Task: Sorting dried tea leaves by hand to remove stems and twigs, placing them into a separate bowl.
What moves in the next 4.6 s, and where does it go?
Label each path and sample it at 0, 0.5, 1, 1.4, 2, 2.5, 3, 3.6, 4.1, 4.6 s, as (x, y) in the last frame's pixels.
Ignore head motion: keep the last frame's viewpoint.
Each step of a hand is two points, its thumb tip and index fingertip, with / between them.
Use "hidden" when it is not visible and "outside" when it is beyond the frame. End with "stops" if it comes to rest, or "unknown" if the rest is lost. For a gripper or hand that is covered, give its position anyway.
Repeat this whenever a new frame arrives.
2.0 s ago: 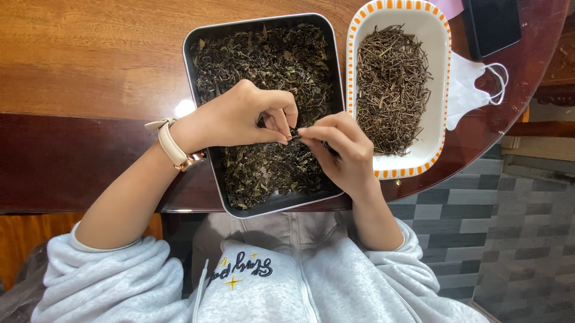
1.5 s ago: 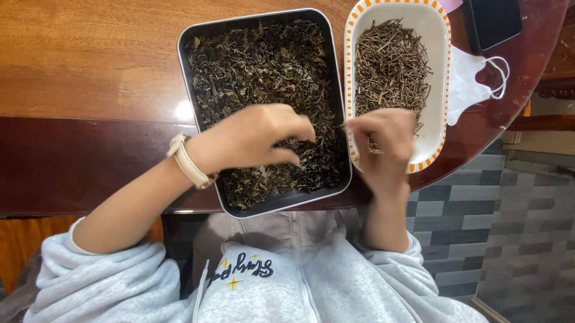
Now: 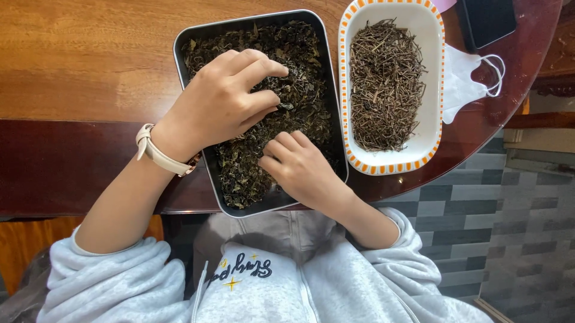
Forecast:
left hand: (278, 95)/(260, 105) (275, 94)/(262, 104) (275, 87)/(264, 95) (277, 88)/(265, 95) (273, 86)/(263, 95) (274, 86)/(262, 96) (272, 84)/(261, 97) stops
right hand: (265, 158)/(269, 165) (249, 196)/(249, 200) (256, 186)/(259, 187) (284, 153)/(287, 156) (281, 171)/(276, 173) (270, 192)/(274, 188) (268, 156)/(277, 155) (271, 159)/(279, 158) (281, 160)/(272, 153) (273, 163)/(282, 161)

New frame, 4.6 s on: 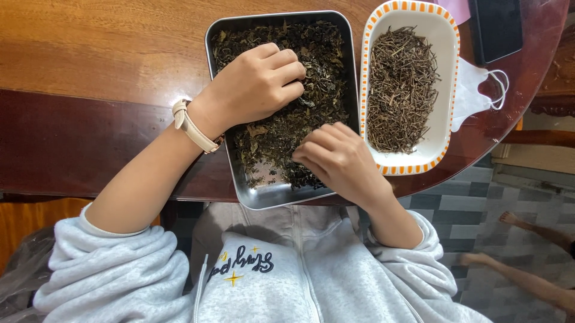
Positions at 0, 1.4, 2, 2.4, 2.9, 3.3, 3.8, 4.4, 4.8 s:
left hand: (296, 76)/(284, 91) (296, 77)/(285, 91) (294, 55)/(287, 54) (276, 32)/(273, 31) (277, 29)/(272, 29) (279, 34)/(273, 33) (283, 34)/(273, 36) (319, 122)/(316, 111) (319, 121)/(309, 120)
right hand: (292, 155)/(300, 154) (282, 174)/(284, 177) (404, 107)/(409, 108) (347, 109)/(346, 77) (289, 182)/(257, 164) (307, 172)/(295, 157) (267, 132)/(277, 145) (306, 130)/(314, 126) (310, 121)/(317, 116)

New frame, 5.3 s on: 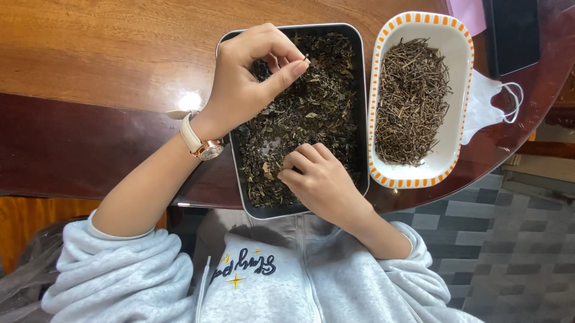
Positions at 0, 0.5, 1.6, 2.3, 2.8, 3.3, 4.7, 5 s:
left hand: (307, 61)/(301, 67) (306, 60)/(299, 66) (307, 59)/(298, 66) (308, 60)/(298, 69) (308, 60)/(298, 69) (308, 61)/(299, 70) (324, 132)/(319, 124) (325, 109)/(323, 102)
right hand: (285, 175)/(284, 178) (306, 149)/(309, 150) (283, 163)/(277, 157) (313, 145)/(305, 140) (284, 159)/(284, 155) (318, 145)/(313, 144) (339, 122)/(338, 124) (331, 128)/(332, 129)

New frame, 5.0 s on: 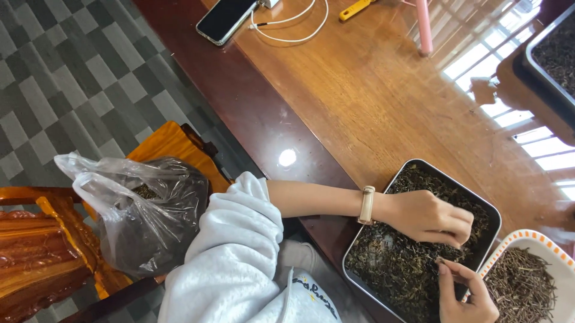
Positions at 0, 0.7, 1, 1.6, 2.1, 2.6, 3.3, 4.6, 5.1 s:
left hand: (460, 245)/(456, 240) (470, 203)/(466, 199) (471, 200)/(460, 199) (469, 202)/(455, 201) (469, 215)/(466, 211) (421, 270)/(418, 265) (425, 279)/(422, 275) (383, 261)/(399, 268) (418, 235)/(433, 235)
right hand: (445, 261)/(444, 263) (359, 260)/(358, 240) (396, 252)/(391, 250) (380, 250)/(381, 247) (398, 257)/(398, 256) (430, 274)/(432, 272) (429, 279)/(430, 279) (455, 293)/(466, 284) (442, 279)/(448, 273)

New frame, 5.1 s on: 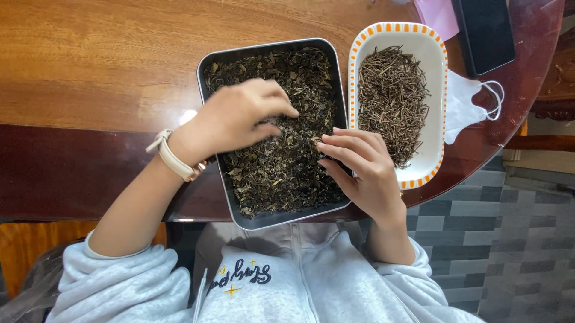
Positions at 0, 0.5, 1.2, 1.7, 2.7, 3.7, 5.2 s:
left hand: (279, 130)/(289, 118) (272, 125)/(271, 120) (268, 112)/(262, 108) (267, 111)/(262, 107) (259, 112)/(242, 116) (275, 117)/(265, 116) (299, 173)/(293, 170)
right hand: (319, 157)/(318, 149) (321, 149)/(319, 140) (328, 132)/(326, 124) (300, 135)/(293, 108) (305, 140)/(293, 130) (272, 162)/(270, 160) (302, 157)/(302, 160)

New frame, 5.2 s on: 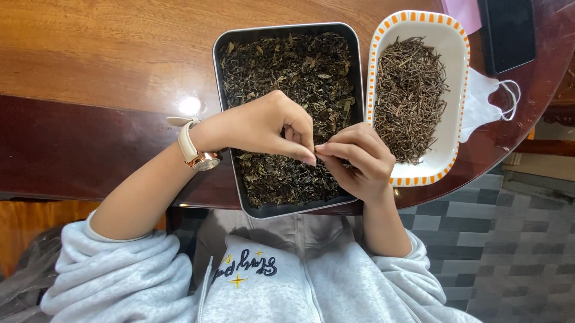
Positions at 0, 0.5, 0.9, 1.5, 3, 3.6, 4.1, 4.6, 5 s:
clump of dried tea leaves: hidden hidden (267, 89) (292, 166) hidden hidden hidden hidden hidden
left hand: (315, 164)/(309, 160) (277, 72)/(272, 61) (285, 137)/(296, 72) (293, 181)/(310, 175) (315, 142)/(309, 134) (309, 116)/(304, 120) (310, 110)/(306, 113) (320, 142)/(319, 144) (317, 139)/(313, 141)
right hand: (319, 147)/(319, 150) (401, 112)/(407, 104) (391, 118)/(399, 109) (390, 120)/(394, 112) (323, 139)/(319, 144) (307, 161)/(308, 165) (304, 167)/(302, 170) (327, 144)/(327, 148) (326, 144)/(327, 145)

